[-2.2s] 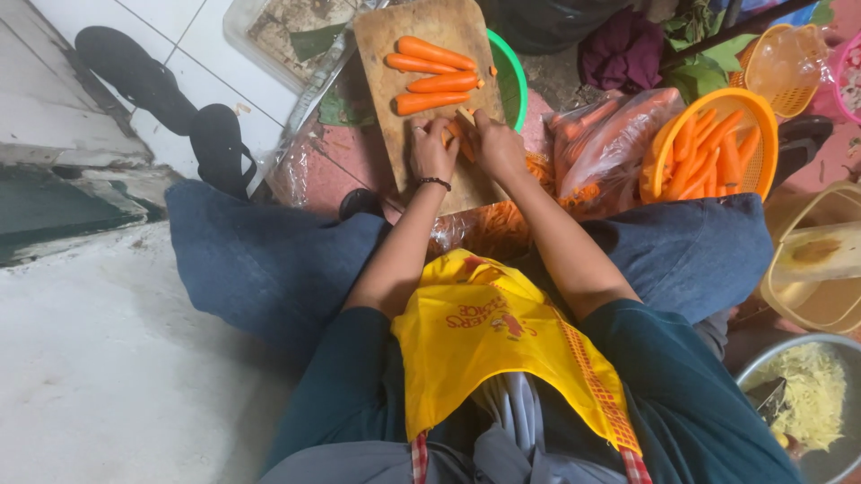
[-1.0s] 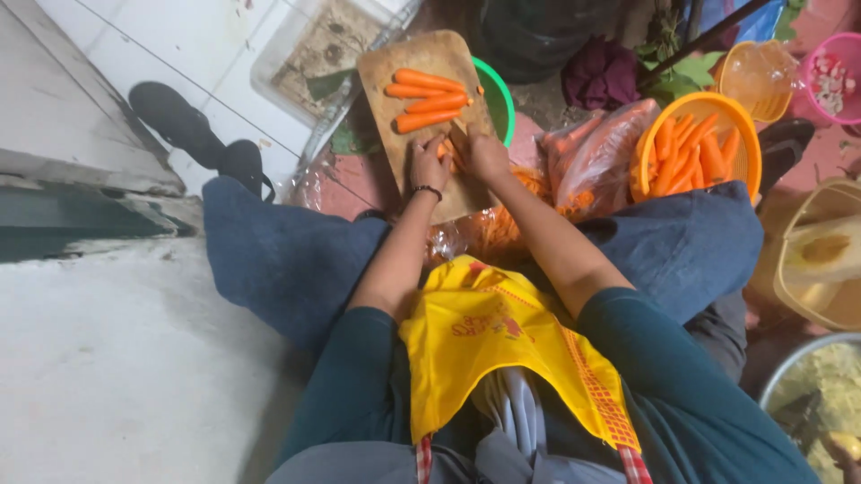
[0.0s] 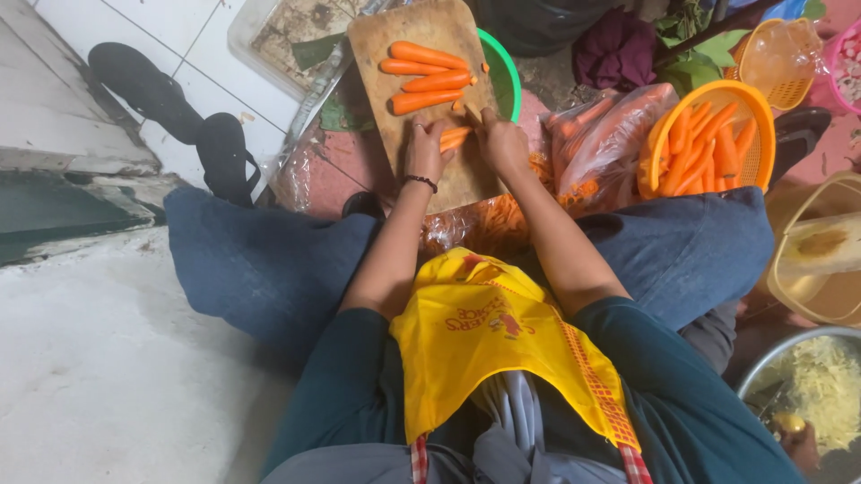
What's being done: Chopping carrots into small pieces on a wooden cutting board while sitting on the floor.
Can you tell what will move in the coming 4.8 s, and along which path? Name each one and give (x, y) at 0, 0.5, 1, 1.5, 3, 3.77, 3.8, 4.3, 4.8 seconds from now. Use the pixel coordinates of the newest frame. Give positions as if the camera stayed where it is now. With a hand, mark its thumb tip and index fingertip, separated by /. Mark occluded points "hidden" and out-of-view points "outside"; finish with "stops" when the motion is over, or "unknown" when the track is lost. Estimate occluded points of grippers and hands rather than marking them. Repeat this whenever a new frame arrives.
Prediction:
crinkle cutter with wooden handle: (476, 122) (476, 120) (461, 111) (459, 114) (454, 118) (449, 112) (447, 113) (449, 116) (450, 119)
bunch of carrot sticks: (453, 137) (452, 133) (451, 131) (449, 134) (437, 136) stops
left hand: (452, 153)/(446, 125) (450, 149)/(445, 126) (447, 144)/(446, 126) (447, 145)/(449, 125) (437, 138)/(437, 136) stops
right hand: (477, 129)/(485, 123) (477, 121)/(485, 111) (473, 125)/(471, 115) (460, 115)/(473, 117) (456, 122)/(467, 114) (451, 124)/(462, 115) stops

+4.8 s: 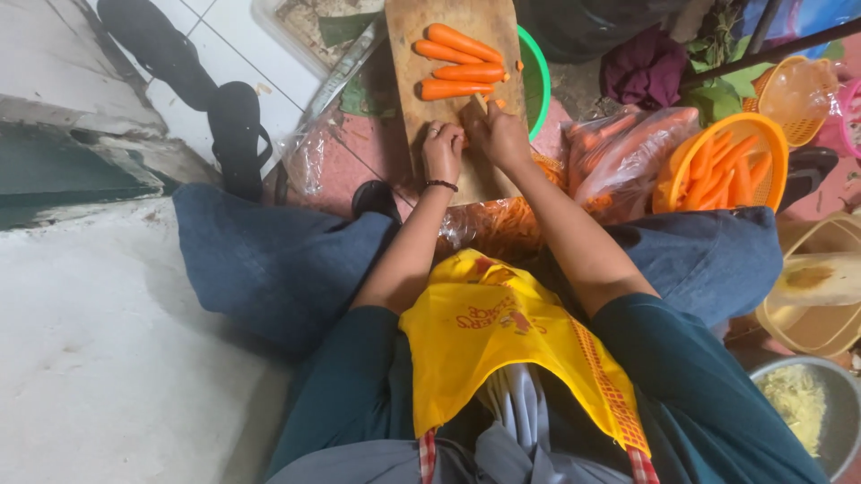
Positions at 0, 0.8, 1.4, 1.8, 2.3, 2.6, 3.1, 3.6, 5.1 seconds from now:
crinkle cutter with wooden handle: (476, 116) (476, 118) (503, 115) (497, 120) (508, 113) (510, 92) (526, 110) (520, 125) (550, 129)
wooden cutting board: (456, 94) (456, 94) (456, 99) (447, 103) (445, 106) (443, 106) (443, 107) (464, 101) (464, 101)
bunch of carrot sticks: (463, 136) (459, 134) (478, 105) (478, 105) (511, 79) hidden hidden hidden hidden
thick peeled carrot: (453, 89) (453, 89) (453, 89) (453, 89) (453, 89) (453, 89) (453, 89) (472, 103) (496, 128)
left hand: (458, 136)/(459, 132) (446, 126)/(447, 116) (419, 120)/(408, 114) (408, 124)/(398, 118) (405, 125)/(399, 121) (404, 127)/(396, 118) (405, 127)/(397, 114) (440, 119)/(444, 91) (494, 135)/(496, 102)
right hand: (475, 124)/(489, 117) (479, 126)/(492, 118) (506, 122)/(519, 109) (499, 120)/(513, 111) (509, 112)/(523, 109) (511, 89)/(527, 83) (530, 113)/(542, 102) (523, 133)/(532, 119) (548, 140)/(557, 127)

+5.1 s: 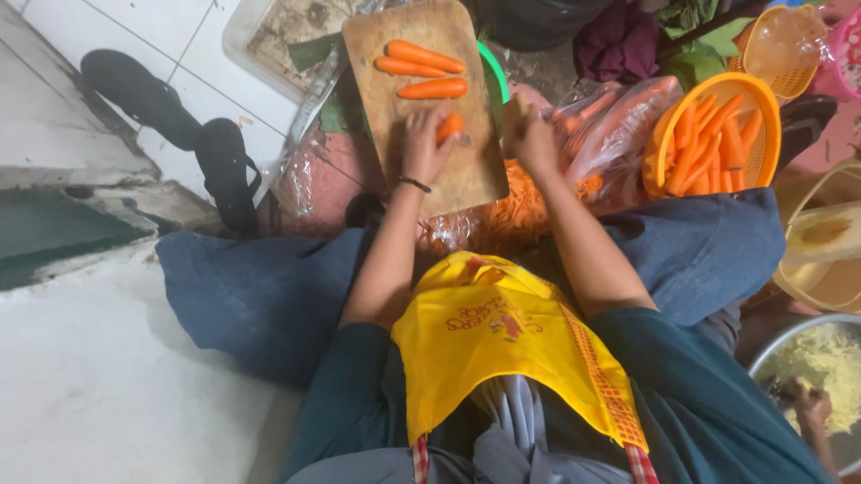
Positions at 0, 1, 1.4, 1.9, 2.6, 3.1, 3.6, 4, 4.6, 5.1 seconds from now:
crinkle cutter with wooden handle: (515, 118) (428, 122) (447, 123) (437, 125) (436, 120) (455, 121) (447, 130) (437, 132) (443, 134) (434, 137)
thick peeled carrot: (448, 128) (422, 138) (428, 137) (421, 141) hidden hidden (431, 152) (431, 150) stops
left hand: (455, 134)/(449, 102) (425, 149)/(424, 128) (437, 147)/(432, 125) (436, 133)/(433, 131) (438, 128)/(434, 126) (439, 136)/(436, 132) (442, 154)/(432, 139) (436, 151)/(432, 141) stops
right hand: (514, 130)/(522, 115) (442, 134)/(442, 119) (451, 137)/(460, 120) (445, 137)/(455, 130) (447, 134)/(446, 106) (462, 137)/(463, 108) (456, 138)/(459, 117) (450, 141)/(453, 129) (452, 142)/(457, 131) (445, 147)/(446, 129)

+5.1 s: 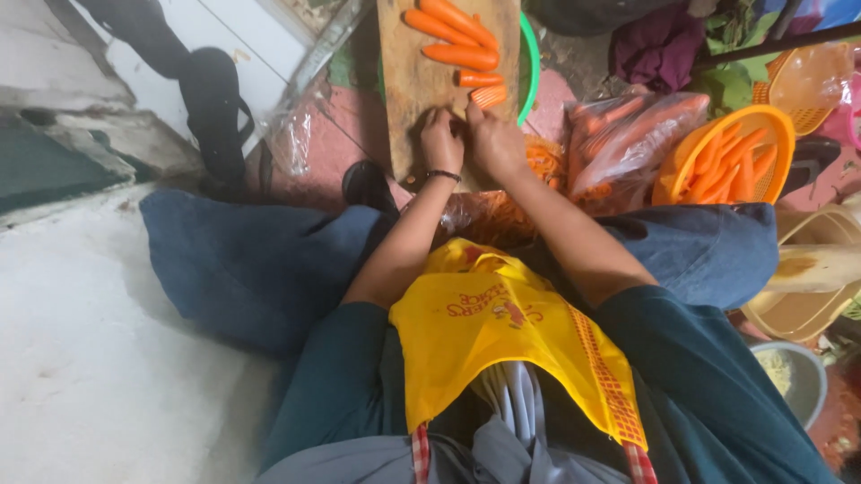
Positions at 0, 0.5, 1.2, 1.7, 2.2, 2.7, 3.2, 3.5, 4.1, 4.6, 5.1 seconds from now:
crinkle cutter with wooden handle: (461, 118) (506, 124) (478, 112) (472, 113) (469, 105) (472, 101) (463, 106) (459, 111) (463, 106) (466, 105) (496, 110)
thick peeled carrot: (457, 128) (471, 130) (470, 126) (465, 124) (459, 118) (459, 121) (455, 122) (452, 123) (456, 119) (455, 121) (469, 109)
left hand: (456, 126)/(453, 115) (465, 135)/(478, 130) (459, 137)/(468, 111) (456, 130)/(462, 110) (452, 126)/(457, 110) (453, 130)/(458, 112) (449, 129)/(452, 119) (450, 123)/(451, 111) (454, 119)/(458, 110) (452, 121)/(453, 109) (464, 113)/(467, 99)
right hand: (472, 131)/(476, 113) (507, 130)/(517, 115) (482, 126)/(490, 116) (477, 127)/(486, 116) (477, 117)/(484, 107) (478, 116)/(486, 102) (469, 119)/(476, 102) (461, 122)/(469, 105) (467, 115)/(478, 97) (471, 119)/(482, 104) (489, 117)/(504, 104)

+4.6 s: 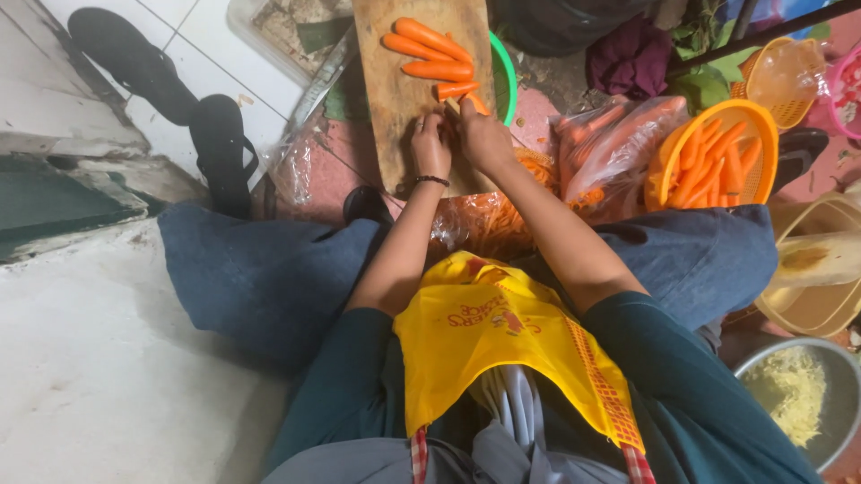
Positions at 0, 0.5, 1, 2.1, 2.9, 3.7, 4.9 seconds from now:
crinkle cutter with wooden handle: (453, 113) (482, 116) (478, 143) (458, 113) (451, 111) (447, 115) (554, 111)
thick peeled carrot: (445, 129) (456, 116) (473, 102) (459, 135) (452, 129) (472, 105) (474, 111)
left hand: (442, 130)/(442, 119) (452, 121)/(454, 107) (469, 104)/(476, 91) (450, 128)/(449, 113) (445, 129)/(445, 119) (442, 126)/(444, 121) (454, 117)/(480, 107)
right hand: (459, 125)/(468, 111) (477, 123)/(490, 110) (484, 150)/(494, 133) (469, 127)/(473, 112) (462, 123)/(469, 112) (457, 134)/(462, 120) (557, 103)/(566, 99)

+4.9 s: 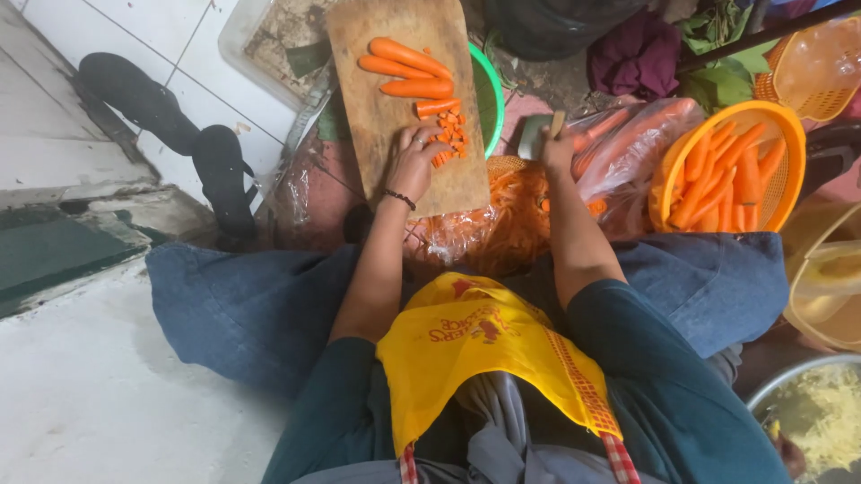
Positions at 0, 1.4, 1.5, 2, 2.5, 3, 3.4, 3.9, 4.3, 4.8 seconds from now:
crinkle cutter with wooden handle: (541, 134) (447, 140) (446, 139) (449, 132) (446, 130) (443, 136) (443, 134) (442, 132) (438, 146) (445, 146)
thick peeled carrot: (443, 152) (434, 151) (435, 149) (447, 148) (445, 146) (442, 142) (437, 139) (436, 139) (433, 139) (436, 129)
left hand: (423, 160)/(447, 149) (434, 163)/(427, 139) (435, 162)/(430, 141) (437, 154)/(441, 139) (432, 151)/(439, 137) (430, 150)/(436, 141) (432, 151)/(433, 143) (427, 150)/(429, 143) (427, 157)/(426, 153) (422, 147)/(423, 141)
right hand: (543, 127)/(553, 121) (452, 146)/(461, 143) (454, 146)/(460, 142) (457, 142)/(464, 133) (455, 138)/(462, 131) (452, 146)/(459, 138) (453, 144)/(461, 139) (451, 144)/(458, 133) (447, 153)/(456, 142) (448, 155)/(455, 138)

